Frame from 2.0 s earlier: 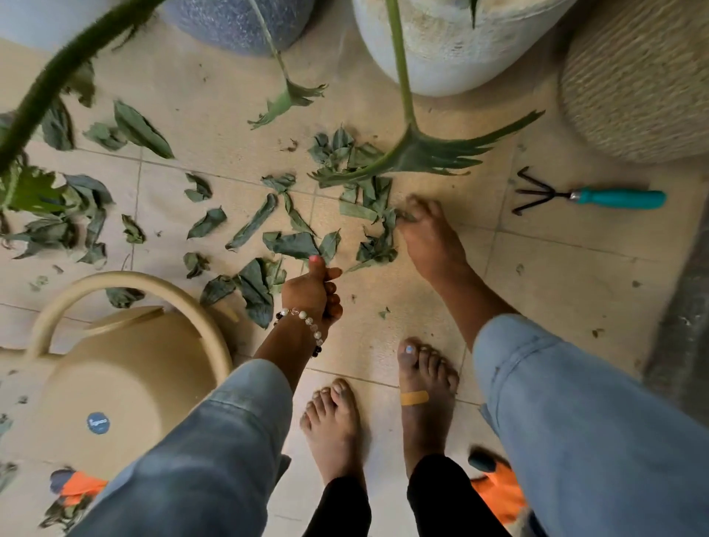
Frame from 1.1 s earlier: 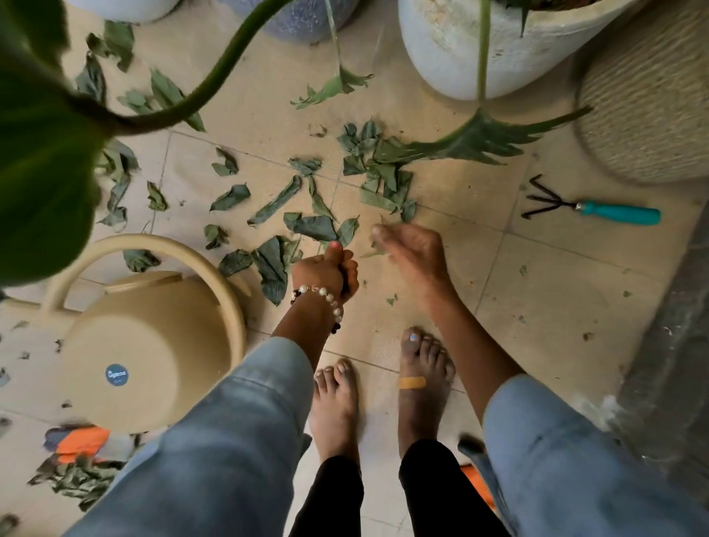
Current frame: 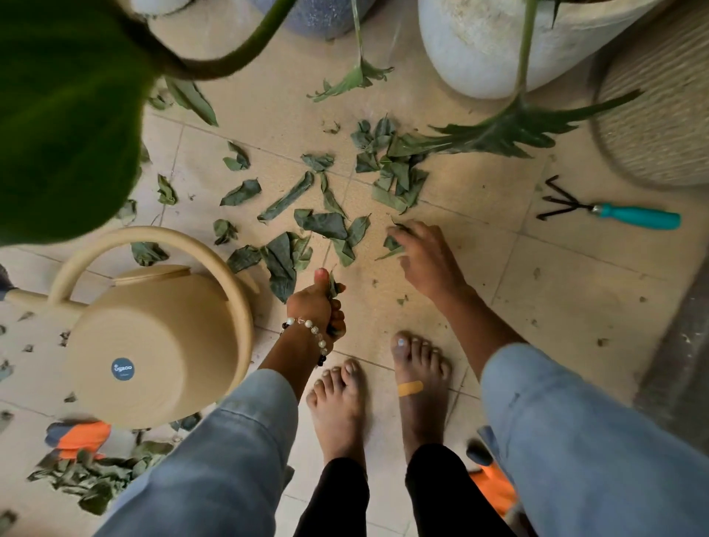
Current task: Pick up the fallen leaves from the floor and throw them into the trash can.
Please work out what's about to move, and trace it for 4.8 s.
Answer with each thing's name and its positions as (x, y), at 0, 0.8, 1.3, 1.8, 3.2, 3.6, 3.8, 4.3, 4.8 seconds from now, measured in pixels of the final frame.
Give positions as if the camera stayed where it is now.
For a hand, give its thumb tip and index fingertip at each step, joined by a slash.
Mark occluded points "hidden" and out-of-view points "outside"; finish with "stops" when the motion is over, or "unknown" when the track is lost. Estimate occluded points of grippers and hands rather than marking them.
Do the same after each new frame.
bunch of wilted green leaves: (347, 282) (313, 340) (262, 359) (245, 269) (280, 256) (288, 295) (284, 295) (288, 283) (287, 276)

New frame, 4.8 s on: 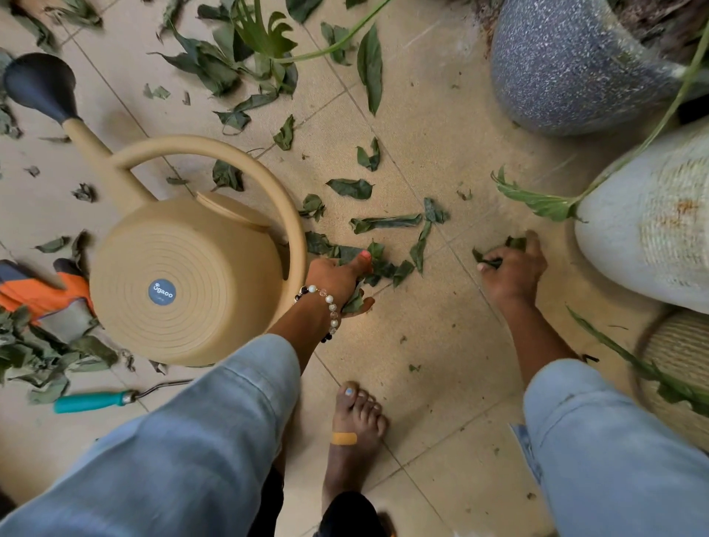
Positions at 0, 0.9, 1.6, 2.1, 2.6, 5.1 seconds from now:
bunch of wilted green leaves: (354, 299) (316, 353) (302, 352) (331, 328) (334, 329) hidden
left hand: (371, 254)/(362, 273) (297, 281)/(317, 306) (319, 328)/(316, 332) (343, 308)/(341, 312) (344, 305)/(341, 307) unknown
right hand: (486, 268)/(489, 264) (303, 330)/(300, 303) (411, 268)/(414, 267) (407, 250)/(421, 242) (427, 234)/(431, 228) unknown

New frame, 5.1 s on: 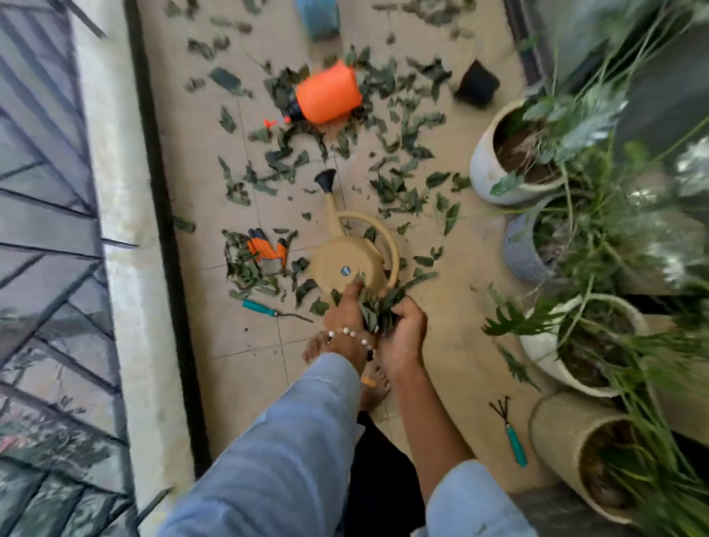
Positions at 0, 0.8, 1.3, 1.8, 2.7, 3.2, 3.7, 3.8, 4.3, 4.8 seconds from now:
bunch of wilted green leaves: (379, 311) (137, 84) outside outside outside outside outside outside stops
left hand: (358, 274)/(358, 294) outside/(52, 14) outside outside outside outside outside outside outside outside
right hand: (390, 308)/(388, 302) outside outside outside outside outside outside outside outside outside

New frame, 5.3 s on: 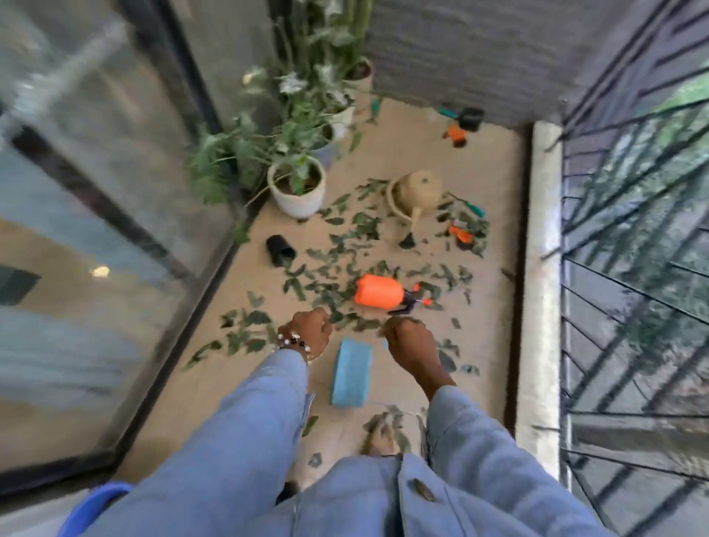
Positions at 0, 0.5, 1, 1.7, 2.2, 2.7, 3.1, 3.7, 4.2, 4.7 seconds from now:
left hand: (335, 322)/(332, 318) (467, 268)/(460, 266) (521, 184)/(514, 184) (560, 83)/(551, 85) (526, 49)/(518, 53) (479, 15)/(469, 18) (461, 34)/(450, 41) (445, 99)/(441, 108) (406, 164)/(404, 165) (395, 189)/(392, 188)
right hand: (397, 325)/(398, 333) (522, 293)/(523, 297) (569, 202)/(570, 209) (598, 81)/(596, 91) (554, 41)/(552, 51) (497, 5)/(493, 13) (463, 19)/(456, 25) (432, 74)/(429, 81) (398, 152)/(396, 157) (395, 181)/(393, 187)

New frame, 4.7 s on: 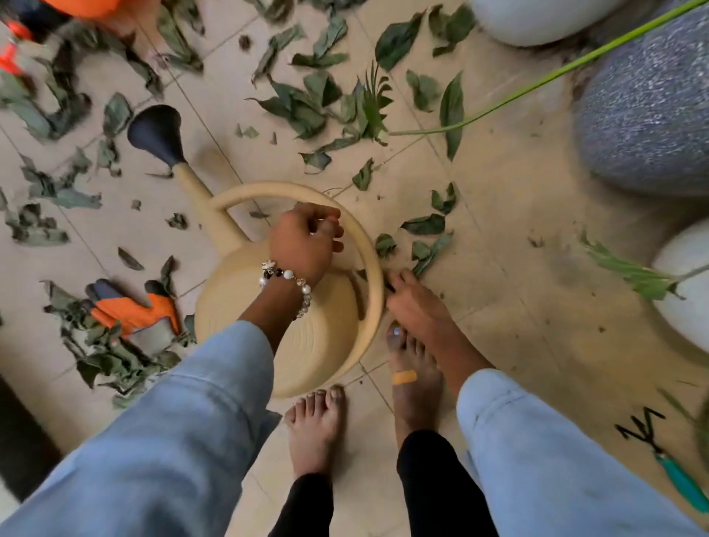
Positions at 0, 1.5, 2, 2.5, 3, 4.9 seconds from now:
bunch of wilted green leaves: (427, 250) (377, 204) (428, 239) (414, 239) (444, 260) (260, 332)
left hand: (324, 220)/(339, 217) (350, 181)/(378, 209) (345, 166)/(369, 197) (338, 177)/(366, 212) (346, 194)/(372, 229) (244, 345)/(257, 335)
right hand: (396, 301)/(388, 285) (379, 219)/(380, 200) (446, 211)/(438, 201) (428, 262)/(419, 236) (440, 268)/(438, 258) (224, 339)/(214, 326)

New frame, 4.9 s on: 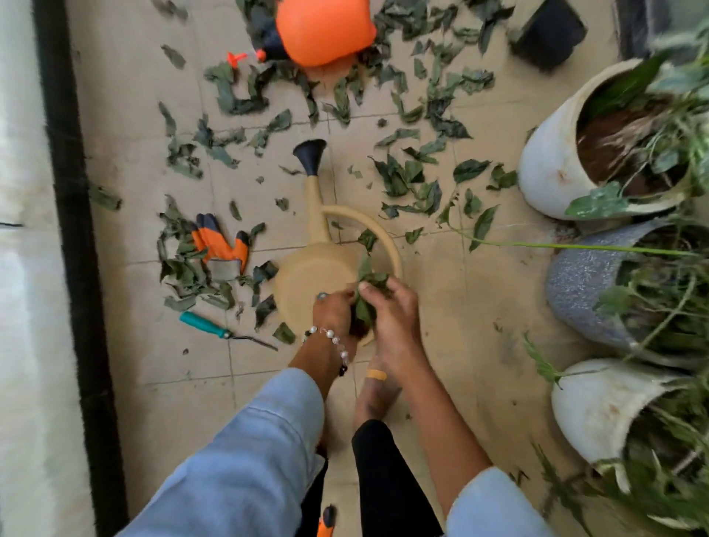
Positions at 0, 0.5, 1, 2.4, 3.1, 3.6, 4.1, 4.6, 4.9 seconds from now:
bunch of wilted green leaves: (368, 293) (273, 374) (195, 439) (196, 356) (171, 365) (193, 372) (194, 373) (187, 367) (182, 361)

